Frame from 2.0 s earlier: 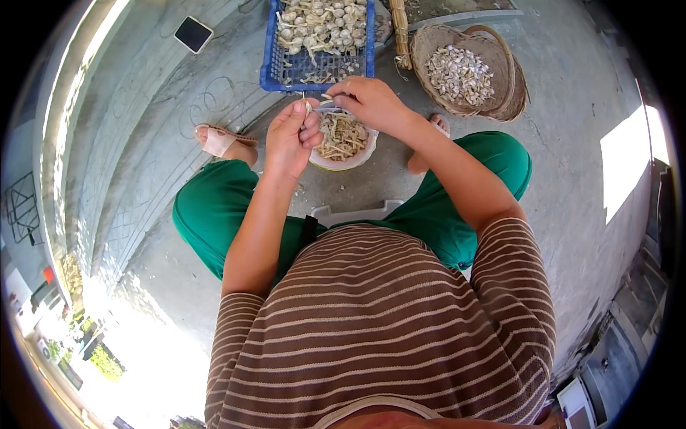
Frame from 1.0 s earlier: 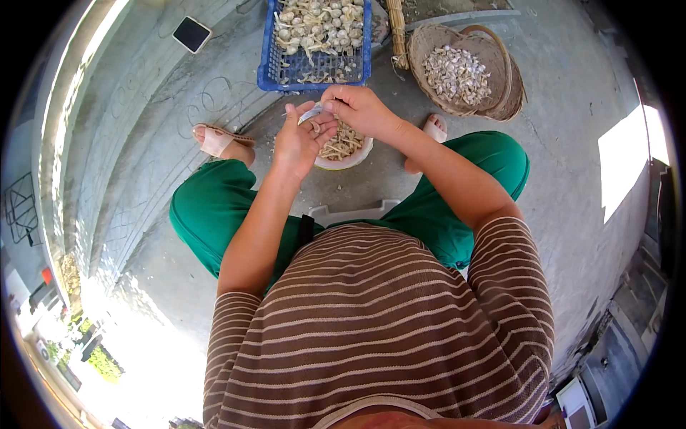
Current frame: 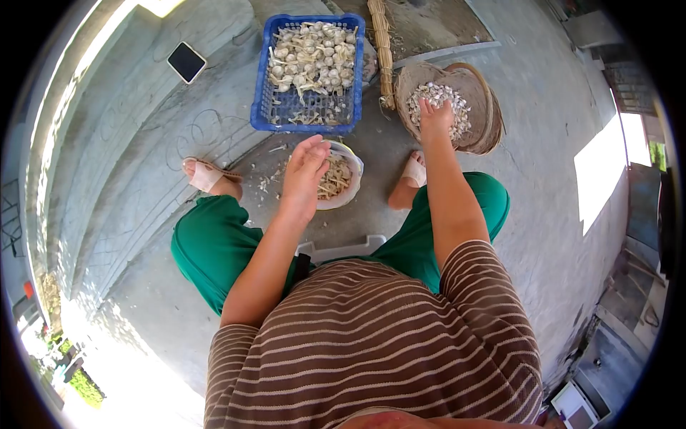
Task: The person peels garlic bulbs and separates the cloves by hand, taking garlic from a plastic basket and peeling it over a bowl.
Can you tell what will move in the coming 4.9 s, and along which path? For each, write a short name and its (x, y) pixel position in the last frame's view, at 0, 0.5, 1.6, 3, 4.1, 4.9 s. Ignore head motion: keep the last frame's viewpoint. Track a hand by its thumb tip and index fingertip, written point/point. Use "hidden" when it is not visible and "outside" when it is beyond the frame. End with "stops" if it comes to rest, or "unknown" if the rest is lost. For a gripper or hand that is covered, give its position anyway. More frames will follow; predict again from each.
white garlic bulb with dry stem: hidden (306, 64) (309, 118) (311, 191) (313, 189) (312, 185)
left hand: (319, 149)/(320, 140) (317, 145)/(320, 134) (311, 122)/(302, 108) (306, 189)/(306, 177) stops
right hand: (448, 100)/(439, 102) (306, 69)/(305, 58) (323, 98)/(316, 102) (319, 189)/(316, 190) (319, 184)/(318, 183) (318, 176)/(308, 173)

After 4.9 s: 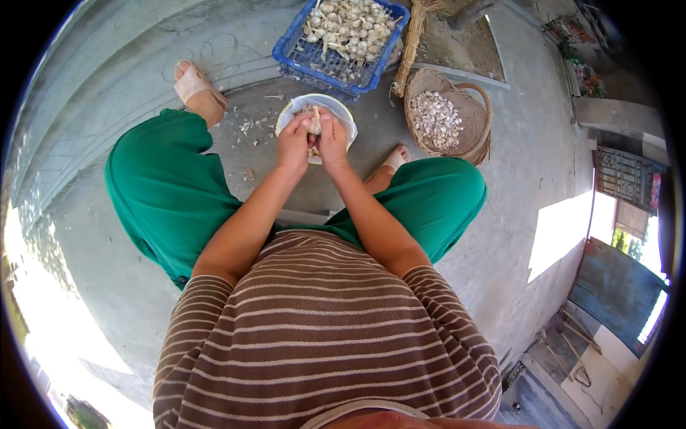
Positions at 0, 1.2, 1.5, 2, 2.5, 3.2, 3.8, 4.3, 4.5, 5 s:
left hand: (308, 119)/(315, 113) (304, 117)/(310, 107) (308, 119)/(316, 111) (312, 121)/(320, 113) (311, 112)/(315, 110) (300, 112)/(315, 114) (306, 116)/(319, 121) (295, 110)/(312, 108) (292, 106)/(311, 108) (319, 119)/(319, 119)
right hand: (324, 115)/(313, 112) (321, 119)/(319, 116) (319, 122)/(318, 117) (319, 121)/(324, 115) (309, 129)/(317, 115) (305, 130)/(312, 118) (317, 124)/(314, 118) (330, 113)/(318, 113) (331, 114)/(323, 111) (325, 117)/(324, 114)

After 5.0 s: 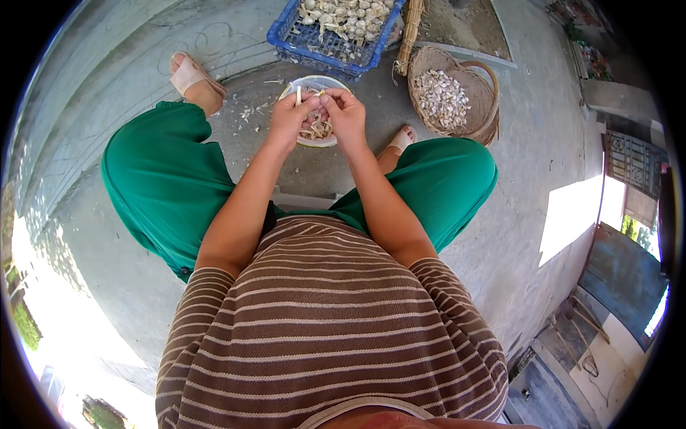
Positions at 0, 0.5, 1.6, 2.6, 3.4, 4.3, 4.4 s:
right hand: (323, 97)/(322, 94) (336, 91)/(334, 90) (336, 91)/(327, 93) (322, 103)/(327, 96) (321, 98)/(328, 92) (317, 103)/(327, 96) (316, 103)/(328, 98)

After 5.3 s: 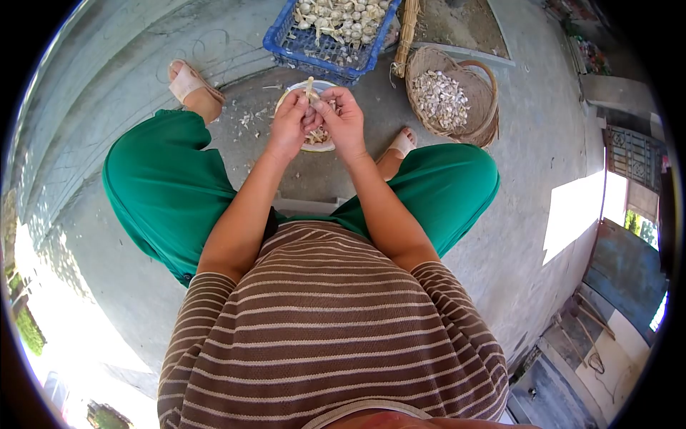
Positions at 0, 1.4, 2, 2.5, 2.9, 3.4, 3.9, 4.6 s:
white garlic bulb with dry stem: (311, 99) (319, 112) (320, 108) (313, 104) (325, 101) stops
left hand: (305, 95)/(313, 93) (313, 114)/(319, 104) (309, 100)/(320, 100) (306, 97)/(312, 102) (291, 98)/(302, 100) (317, 96)/(323, 101) (312, 93)/(319, 94) (315, 99)/(320, 102)
right hand: (322, 102)/(324, 102) (321, 110)/(326, 109) (333, 102)/(327, 97) (314, 109)/(315, 100) (336, 98)/(327, 89) (325, 104)/(330, 101) (343, 93)/(341, 92) (331, 104)/(329, 104)

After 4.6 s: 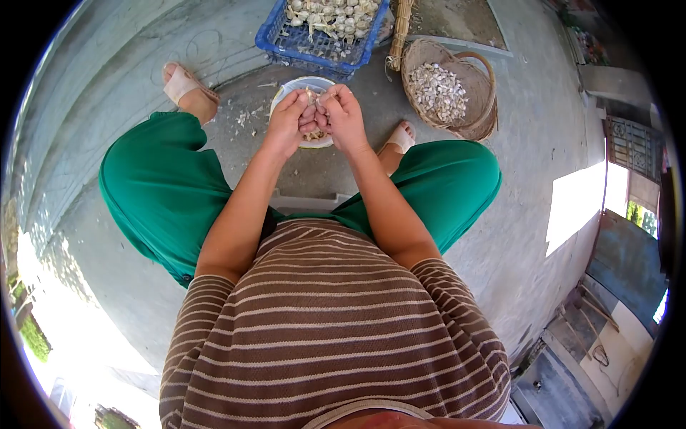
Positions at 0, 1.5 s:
right hand: (324, 99)/(322, 100) (347, 25)/(345, 23)

